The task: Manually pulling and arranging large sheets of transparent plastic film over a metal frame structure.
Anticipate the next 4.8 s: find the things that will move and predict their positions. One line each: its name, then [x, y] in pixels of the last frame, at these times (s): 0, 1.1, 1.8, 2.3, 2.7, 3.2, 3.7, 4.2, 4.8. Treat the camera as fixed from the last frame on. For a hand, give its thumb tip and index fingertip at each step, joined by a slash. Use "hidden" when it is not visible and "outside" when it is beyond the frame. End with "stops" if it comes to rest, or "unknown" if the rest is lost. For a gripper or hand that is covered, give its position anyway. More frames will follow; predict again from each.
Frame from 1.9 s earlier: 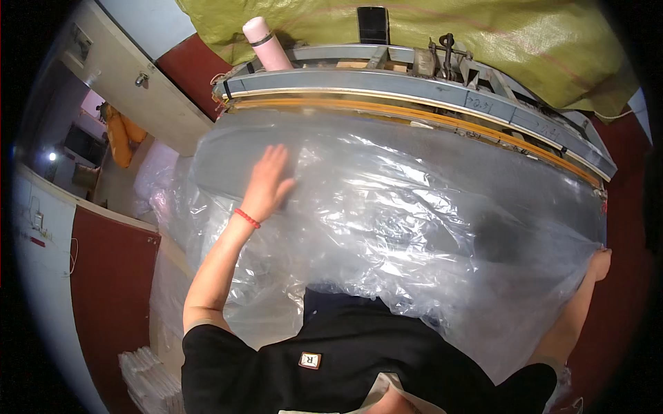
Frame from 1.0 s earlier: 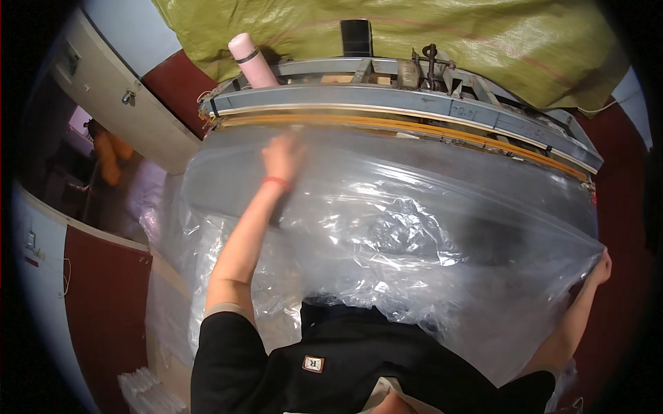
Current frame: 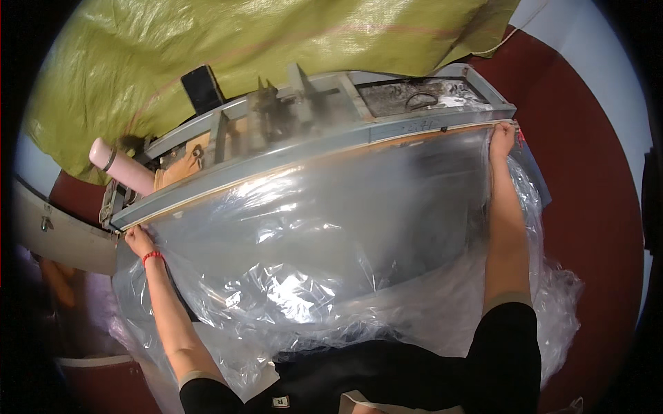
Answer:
transparent plastic film sheet: [326, 254] [289, 336] [270, 335] [244, 327] [274, 287] [257, 292] [296, 282] [409, 265] [377, 311]
left hand: [137, 223]/[140, 228] [202, 289]/[196, 288] [225, 325]/[229, 322] [79, 308]/[74, 306] [141, 263]/[124, 255] [98, 262]/[92, 264] [140, 248]/[127, 232] [461, 252]/[466, 229] outside
right hand: [498, 121]/[501, 124] [277, 264]/[255, 227] [253, 239]/[245, 233] [520, 151]/[519, 148] [535, 167]/[540, 168] [535, 166]/[539, 165] [533, 173]/[536, 166] [530, 164]/[529, 169] [524, 163]/[523, 163]

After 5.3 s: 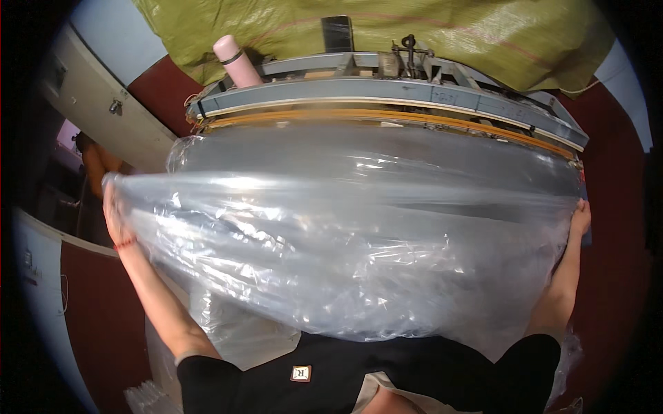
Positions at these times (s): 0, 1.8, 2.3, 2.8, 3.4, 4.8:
transparent plastic film sheet: [357, 248] [389, 231] [413, 216] [414, 215] [358, 212] [372, 246]
left hand: [109, 190]/[110, 181] [274, 129]/[272, 128] [242, 119]/[242, 124] [233, 121]/[234, 123] [210, 140]/[205, 139] [221, 195]/[219, 200]
right hand: [581, 199]/[582, 201] [605, 219]/[603, 216] [564, 151]/[562, 154] [571, 158]/[572, 161] [415, 129]/[421, 120] [571, 201]/[574, 208]

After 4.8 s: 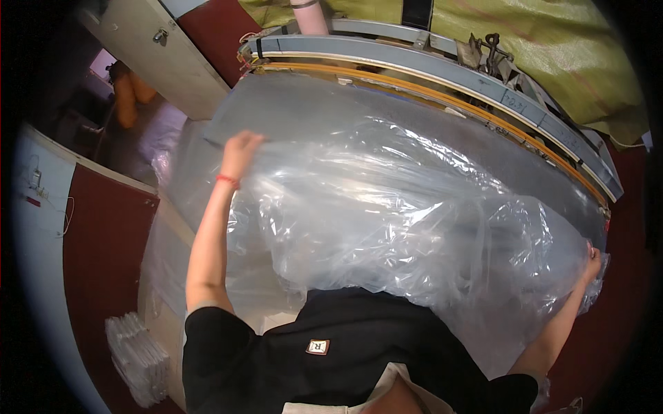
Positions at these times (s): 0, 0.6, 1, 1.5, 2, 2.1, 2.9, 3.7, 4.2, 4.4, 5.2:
transparent plastic film sheet: [404, 228] [414, 223] [426, 224] [428, 226] [440, 220] [438, 210] [441, 203] [419, 226] [406, 226] [442, 235] [407, 204]
left hand: [261, 138]/[256, 144] [309, 167]/[309, 160] [332, 106]/[330, 105] [343, 106]/[339, 98] [298, 70]/[299, 74] [298, 71]/[297, 75] [282, 75]/[282, 72] [374, 135]/[379, 136] [344, 150]/[343, 132] [276, 212]/[280, 208] [247, 100]/[235, 93]
right hand: [590, 244]/[590, 252] [591, 246]/[592, 253] [589, 247]/[588, 256] [599, 260]/[597, 261] [596, 205]/[594, 208] [588, 194]/[586, 197] [594, 184]/[591, 187] [560, 179]/[561, 178] [478, 77]/[469, 76] [609, 141]/[607, 136] [600, 251]/[598, 249]

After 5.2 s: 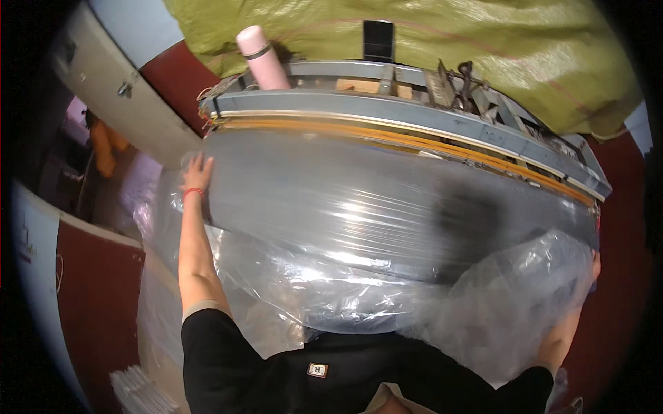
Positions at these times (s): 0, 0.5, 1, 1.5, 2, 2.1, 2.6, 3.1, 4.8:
transparent plastic film sheet: [388, 259] [452, 283] [474, 309] [399, 269] [388, 245] [396, 248] [410, 269] [422, 271] [422, 254]
left hand: [213, 161]/[200, 154] [475, 229]/[473, 204] [496, 304]/[493, 296] [432, 316]/[452, 301] [123, 175]/[123, 171] [182, 169]/[176, 156] [297, 192]/[291, 177] [323, 175]/[319, 170] [262, 130]/[261, 129]
right hand: [593, 247]/[591, 245] [591, 247]/[589, 250] [593, 241]/[589, 246] [593, 239]/[592, 236] [591, 236]/[590, 237] [594, 242]/[592, 244] [593, 243]/[591, 247] [601, 255]/[601, 254] [587, 189]/[589, 190]

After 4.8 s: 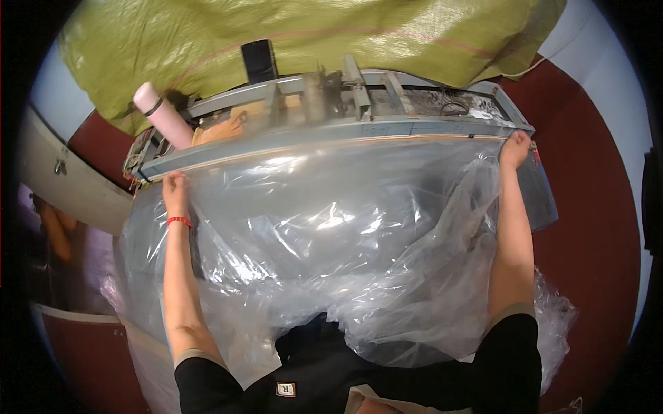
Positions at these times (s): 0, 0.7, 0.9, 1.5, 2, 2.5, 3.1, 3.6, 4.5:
transparent plastic film sheet: [352, 248] [367, 246] [386, 262] [384, 263] [367, 266] [368, 269] [367, 264] [371, 261] [351, 238]
left hand: [182, 175]/[181, 175] [216, 276]/[210, 241] [257, 295]/[251, 255] [242, 296]/[243, 291] [187, 268]/[189, 257] [181, 270]/[161, 244] [216, 279]/[206, 262] [228, 225]/[227, 215] [183, 166]/[185, 171]
right hand: [516, 133]/[518, 133] [485, 176]/[487, 179] [526, 191]/[529, 195] [529, 190]/[532, 193] [530, 192]/[534, 197] [531, 194]/[534, 198] [532, 197]/[534, 202] [545, 213]/[543, 217] [499, 136]/[499, 142]

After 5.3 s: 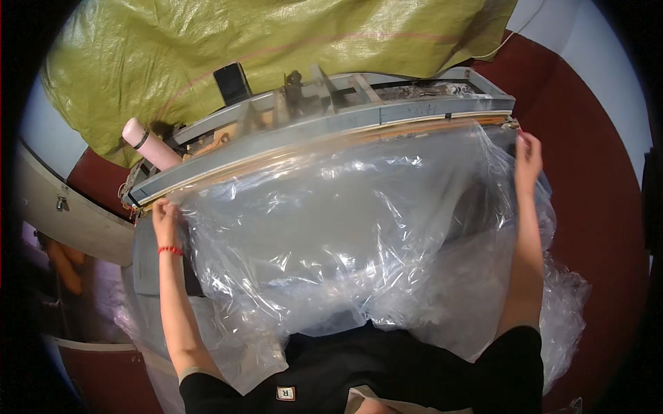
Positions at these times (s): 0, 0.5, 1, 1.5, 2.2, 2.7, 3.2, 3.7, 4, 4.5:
transparent plastic film sheet: [347, 243] [419, 254] [473, 264] [531, 323] [431, 299] [431, 299] [431, 299] [431, 299] [431, 299] hidden
transparent plastic film sheet: [192, 351] [192, 351] [192, 351] [192, 351] [192, 351] [192, 351] [192, 351] [186, 363] [164, 375] [150, 359]
left hand: [171, 203]/[169, 203] [323, 318]/[320, 301] [418, 321]/[431, 311] [348, 285]/[357, 277] outside [132, 331]/[127, 327] [194, 325]/[186, 318] [184, 332]/[185, 329] [140, 360]/[140, 360] [191, 311]/[185, 307]
right hand: [521, 139]/[524, 134] [520, 252]/[521, 260] [578, 282]/[575, 294] unknown

